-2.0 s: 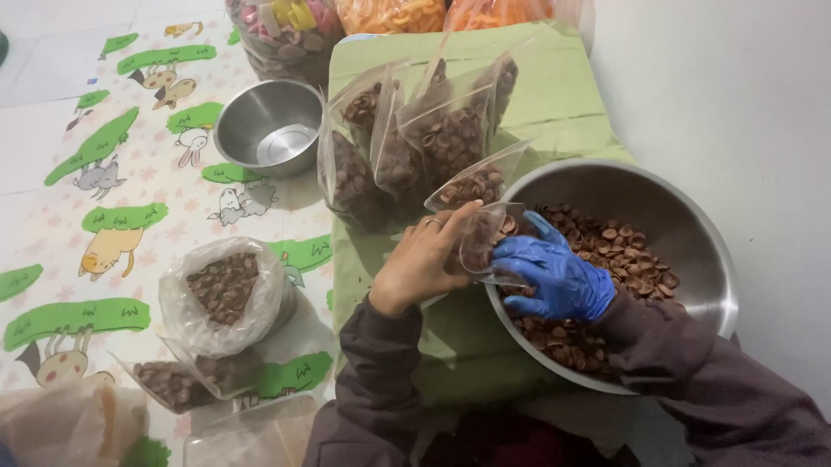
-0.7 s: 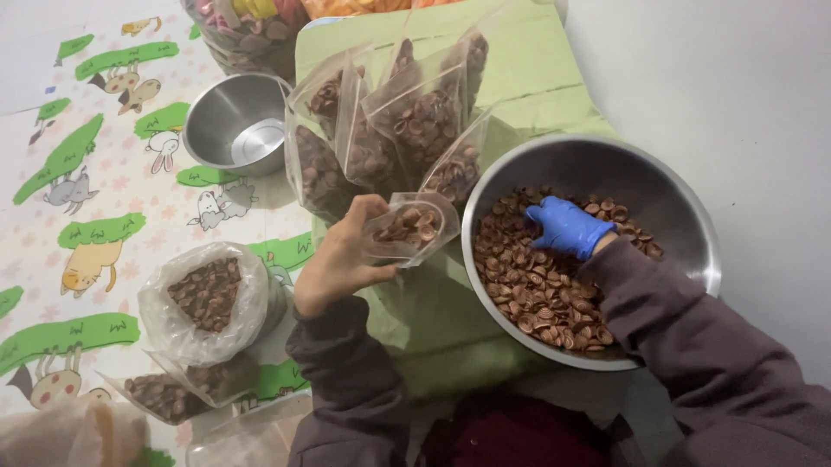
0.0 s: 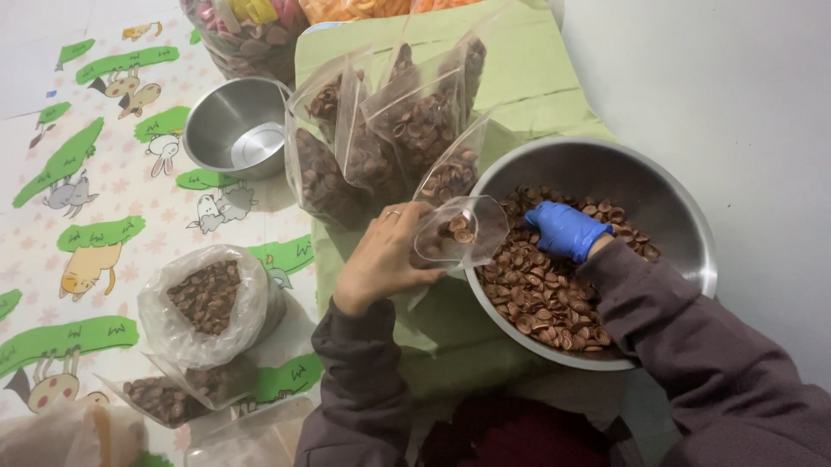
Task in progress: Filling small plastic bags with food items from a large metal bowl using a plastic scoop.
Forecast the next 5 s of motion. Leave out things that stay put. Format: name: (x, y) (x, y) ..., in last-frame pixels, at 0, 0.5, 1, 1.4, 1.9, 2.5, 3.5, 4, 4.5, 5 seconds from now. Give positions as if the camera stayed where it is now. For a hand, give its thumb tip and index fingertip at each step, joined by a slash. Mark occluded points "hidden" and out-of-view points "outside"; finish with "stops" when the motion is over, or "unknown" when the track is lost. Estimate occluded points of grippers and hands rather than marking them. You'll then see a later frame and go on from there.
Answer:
left hand: (440, 278)/(433, 209) (455, 294)/(455, 213) (451, 283)/(453, 205) (448, 287)/(451, 207) (451, 286)/(452, 205) (455, 286)/(453, 205) (459, 287)/(453, 206) stops
right hand: (535, 241)/(533, 230) (540, 247)/(533, 233) (538, 251)/(532, 236) (542, 250)/(534, 238) (527, 236)/(522, 224) (508, 212)/(514, 202) (491, 226)/(487, 217) stops

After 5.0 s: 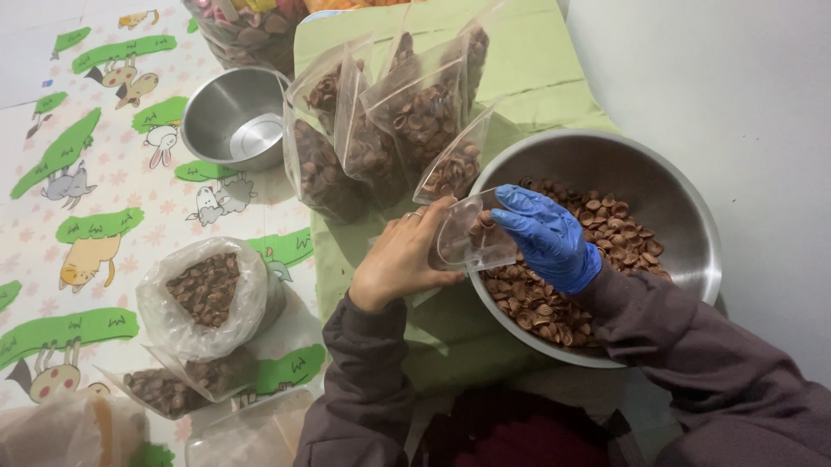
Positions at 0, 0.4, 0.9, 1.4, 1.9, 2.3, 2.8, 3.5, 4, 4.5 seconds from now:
right hand: (499, 220)/(491, 210) (514, 205)/(505, 192) (529, 179)/(541, 154) (508, 244)/(519, 197) (522, 261)/(512, 212) (525, 258)/(515, 228) (512, 215)/(508, 199) (507, 209)/(506, 197) (505, 215)/(500, 203) (506, 214)/(497, 206)

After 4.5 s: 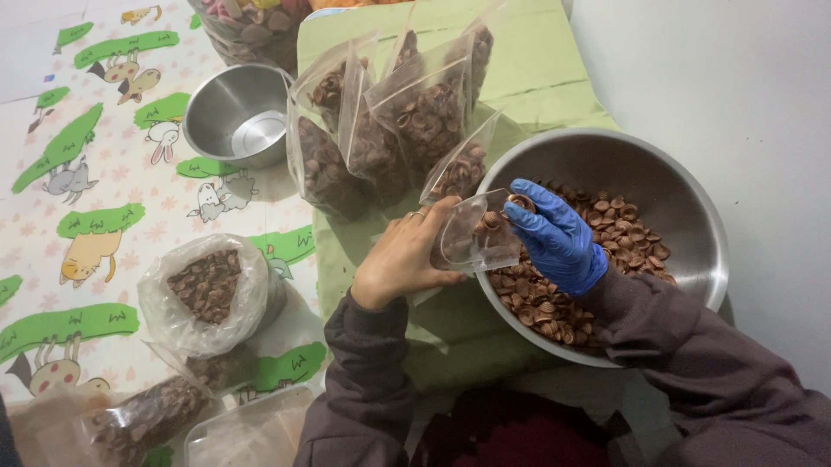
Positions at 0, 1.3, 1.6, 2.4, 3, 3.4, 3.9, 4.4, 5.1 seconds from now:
right hand: (509, 213)/(500, 204) (507, 215)/(496, 204) (505, 215)/(496, 205) (507, 220)/(496, 209) (513, 229)/(498, 219) (508, 236)/(495, 222) (540, 164)/(536, 148) (505, 253)/(513, 229) (512, 265)/(510, 229)

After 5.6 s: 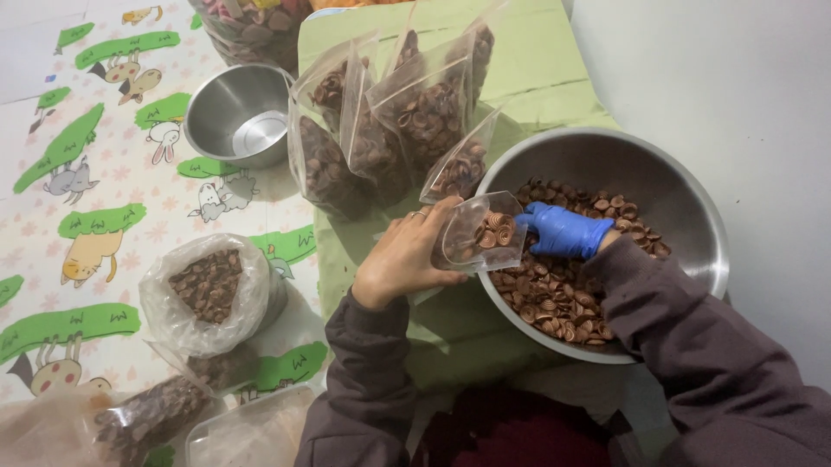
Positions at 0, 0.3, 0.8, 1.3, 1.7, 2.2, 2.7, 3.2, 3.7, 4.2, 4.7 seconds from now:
clear zip bag of brown cereal pieces: (476, 233) (477, 233) (476, 231) (472, 232) (472, 234) (458, 244) (392, 245) (404, 294) (389, 281) (410, 297) (416, 289)
left hand: (461, 284)/(459, 199) (462, 284)/(460, 198) (464, 281)/(459, 195) (463, 281)/(459, 194) (464, 281)/(460, 198) (445, 283)/(447, 212) (417, 264)/(374, 228) (445, 337)/(369, 262) (415, 309)/(393, 266) (426, 321)/(412, 306) (407, 274)/(407, 272)
right hand: (530, 251)/(517, 226) (518, 235)/(517, 222) (513, 198)/(519, 184) (505, 208)/(502, 199) (500, 225)/(494, 209) (580, 197)/(559, 144) (555, 186)/(536, 160) (384, 353)/(396, 283) (402, 316)/(412, 270) (405, 320)/(416, 272) (421, 281)/(432, 255)

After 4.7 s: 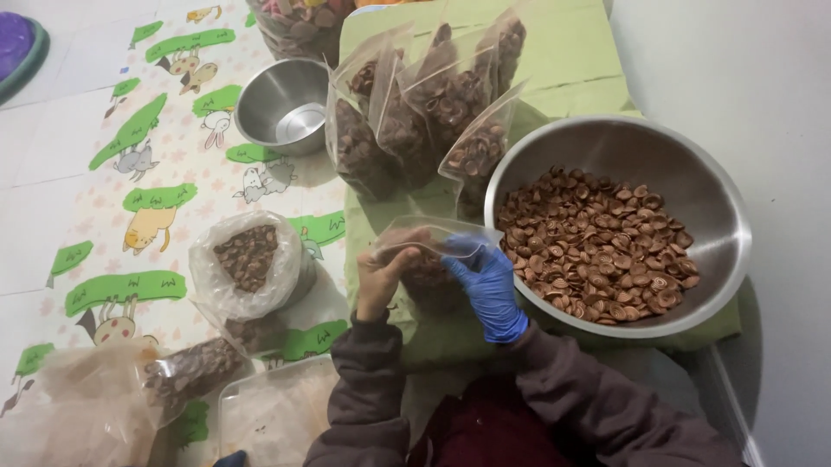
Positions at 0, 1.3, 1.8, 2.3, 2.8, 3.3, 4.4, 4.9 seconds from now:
clear zip bag of brown cereal pieces: (431, 263) (440, 259) (419, 233) (437, 238) stops
left hand: (423, 247)/(424, 246) (484, 298)/(434, 240) (430, 259)/(390, 186) (453, 273)/(441, 207) (453, 271)/(439, 207) stops
right hand: (437, 256)/(449, 233) (461, 274)/(461, 261) (532, 240)/(530, 182) (542, 267)/(536, 219) (559, 239)/(545, 224) (519, 191)/(523, 175) (480, 212)/(485, 191) (479, 215)/(481, 192)

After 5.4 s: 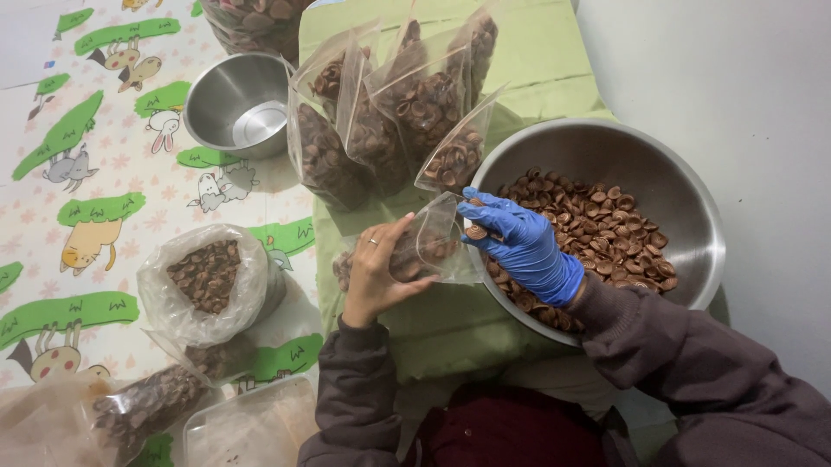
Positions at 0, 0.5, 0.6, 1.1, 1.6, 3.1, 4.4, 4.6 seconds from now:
left hand: (435, 279)/(410, 214) (435, 280)/(409, 214) (436, 278)/(410, 214) (436, 280)/(410, 214) (435, 280)/(409, 214) (425, 273)/(397, 220) stops
right hand: (457, 229)/(459, 206) (457, 229)/(457, 209) (458, 228)/(457, 208) (449, 242)/(451, 210) (470, 214)/(470, 203) (536, 241)/(530, 233) (436, 233)/(434, 215) (448, 226)/(432, 218)

